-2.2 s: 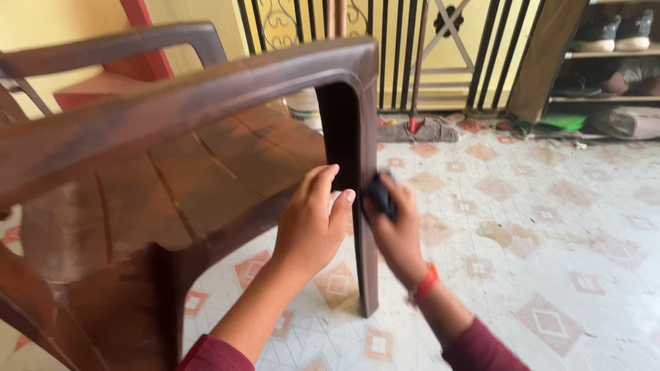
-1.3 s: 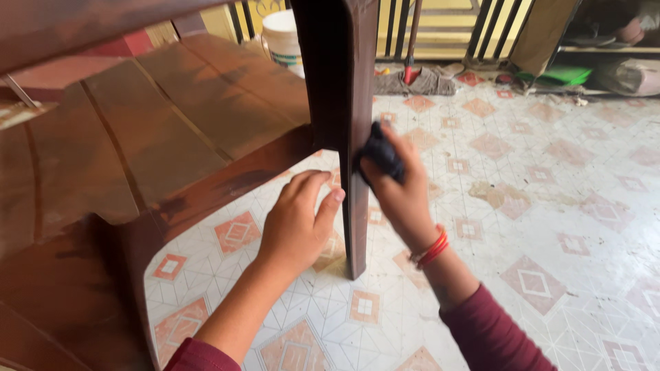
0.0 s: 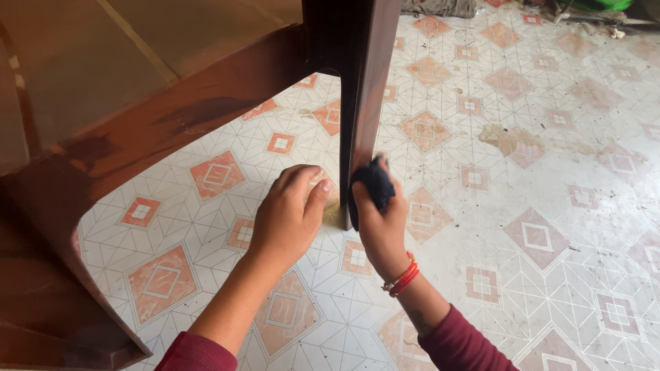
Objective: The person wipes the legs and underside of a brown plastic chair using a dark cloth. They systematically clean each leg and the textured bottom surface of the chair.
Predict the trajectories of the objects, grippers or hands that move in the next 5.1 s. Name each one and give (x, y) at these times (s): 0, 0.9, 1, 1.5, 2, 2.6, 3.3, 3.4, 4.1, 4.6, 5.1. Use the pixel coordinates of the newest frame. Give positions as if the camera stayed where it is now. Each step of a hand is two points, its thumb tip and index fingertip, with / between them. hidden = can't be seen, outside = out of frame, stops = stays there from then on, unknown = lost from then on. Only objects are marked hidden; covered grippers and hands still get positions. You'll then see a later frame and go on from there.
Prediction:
dark navy cloth: (372, 187) (300, 263) (293, 260) (362, 202) (170, 122) outside outside outside outside outside outside
left hand: (326, 183)/(318, 169) (303, 209)/(297, 196) (282, 226)/(275, 211) (231, 259)/(227, 241) outside/(27, 345) outside outside outside outside outside outside
right hand: (360, 189)/(371, 168) (291, 266)/(297, 266) (283, 267)/(287, 266) (344, 204)/(350, 195) (161, 138)/(154, 76) outside outside outside outside outside outside

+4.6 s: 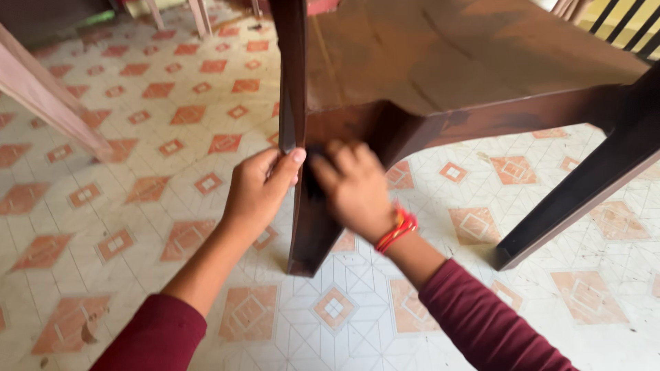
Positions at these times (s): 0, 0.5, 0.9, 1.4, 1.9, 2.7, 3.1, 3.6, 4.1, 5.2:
dark navy cloth: (315, 173) (294, 250) (304, 213) hidden hidden (282, 271) (282, 272) (326, 249) (258, 234) (445, 165)
left hand: (298, 153)/(293, 177) (286, 182)/(287, 196) (251, 230)/(257, 234) (249, 256)/(255, 260) (256, 255)/(263, 261) (251, 259)/(257, 264) (257, 257)/(262, 262) (261, 259)/(267, 265) (248, 239)/(255, 241) (284, 79)/(306, 89)
right hand: (332, 184)/(318, 161) (301, 263)/(297, 250) (309, 235)/(300, 222) (291, 274)/(288, 263) (292, 267)/(282, 256) (289, 287)/(289, 278) (291, 291)/(287, 285) (341, 262)/(325, 237) (283, 251)/(259, 226) (452, 148)/(448, 140)

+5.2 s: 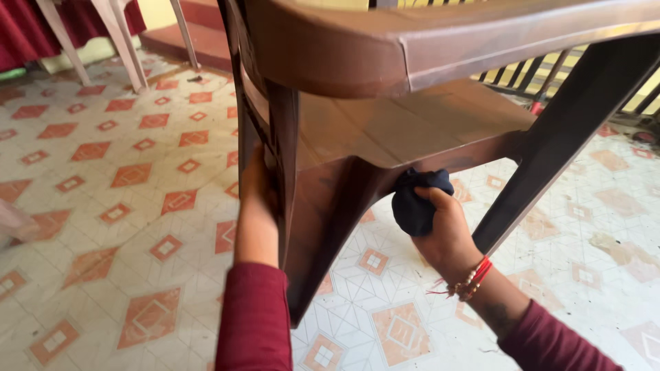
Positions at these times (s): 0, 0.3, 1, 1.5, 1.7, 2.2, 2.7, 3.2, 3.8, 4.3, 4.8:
dark navy cloth: (416, 204) (408, 199) (442, 171) (596, 221) (659, 248) (513, 298) (508, 295) (506, 282) (485, 298) (494, 294) (465, 319)
brown plastic chair: (387, 124) (374, 131) (322, 129) (421, 153) (427, 159) (430, 154) stops
left hand: (259, 144)/(278, 149) (261, 150)/(278, 165) (314, 189)/(324, 204) (433, 210)/(438, 218) (449, 213)/(442, 223) (450, 232)/(449, 248) (453, 230)/(455, 239) (465, 236)/(468, 242) (466, 305)/(449, 308) (453, 318)/(439, 325) (458, 326)/(444, 336)
right hand: (420, 189)/(414, 183) (409, 186)/(406, 181) (442, 162)/(436, 156) (601, 215)/(610, 193) outside (534, 315)/(515, 299) (523, 316)/(505, 307) (526, 306)/(509, 295) (508, 317)/(490, 304) (512, 314)/(496, 299) (482, 334)/(470, 319)

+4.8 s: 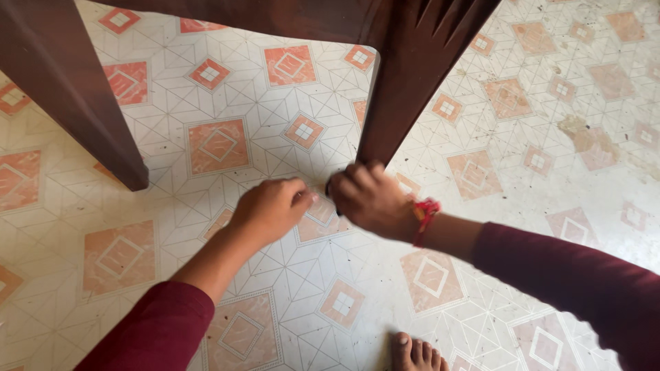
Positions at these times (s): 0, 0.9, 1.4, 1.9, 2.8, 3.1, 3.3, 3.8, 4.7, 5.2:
dark navy cloth: (333, 188) (382, 225) outside outside (347, 10) (304, 37) (327, 34) (342, 34) (156, 59) outside
left hand: (315, 194)/(301, 204) (311, 193)/(294, 197) outside/(206, 4) outside outside/(192, 18) outside outside outside (85, 24)/(115, 24) outside
right hand: (348, 205)/(339, 189) (394, 234)/(388, 226) (402, 76)/outside (434, 45)/outside (382, 72)/outside (342, 90)/outside (341, 82)/outside (347, 88)/outside (179, 66)/(184, 14) (134, 81)/outside

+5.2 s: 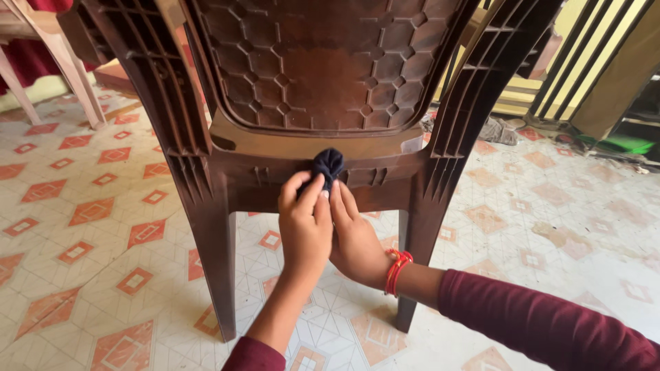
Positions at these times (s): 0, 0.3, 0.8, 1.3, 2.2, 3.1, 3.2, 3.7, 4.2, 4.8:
dark navy cloth: (327, 170) (326, 205) (339, 228) (362, 214) (386, 202) (345, 156) (343, 156) (409, 173) (395, 171) (421, 153)
left hand: (326, 195)/(321, 178) (324, 207)/(318, 195) (334, 229)/(331, 220) (363, 220)/(356, 208) (356, 202)/(350, 182) (317, 180)/(317, 174) (323, 183)/(324, 178) (345, 182)/(346, 176) (351, 183)/(352, 179) (361, 185)/(363, 183)
right hand: (326, 232)/(333, 182) (333, 244)/(332, 200) (347, 268)/(341, 225) (364, 250)/(362, 210) (376, 203)/(381, 174) (339, 185)/(332, 168) (340, 184)/(334, 167) (417, 191)/(406, 168) (410, 187)/(402, 161) (439, 172)/(429, 149)

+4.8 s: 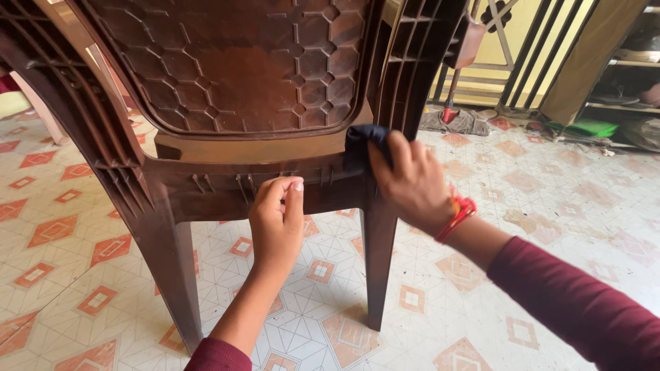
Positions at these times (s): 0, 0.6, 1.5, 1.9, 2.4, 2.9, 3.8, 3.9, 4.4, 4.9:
dark navy cloth: (363, 146) (341, 204) (221, 235) (205, 219) (203, 184) (202, 190) (176, 206) (147, 178) (143, 171) (140, 185)
left hand: (298, 185)/(303, 182) (292, 206)/(296, 205) (184, 250)/(190, 249) (179, 246)/(185, 245) (167, 237)/(176, 234) (167, 240)/(176, 237) (148, 231)/(158, 230) (145, 233)/(153, 231) (132, 234)/(142, 234) (134, 230)/(145, 222)
right hand: (383, 165)/(370, 142) (355, 222)/(340, 211) (250, 245)/(227, 225) (226, 241)/(208, 214) (225, 218)/(214, 181) (220, 220)/(212, 189) (191, 233)/(187, 197) (162, 219)/(164, 175) (167, 213)/(167, 168) (161, 219)/(142, 193)

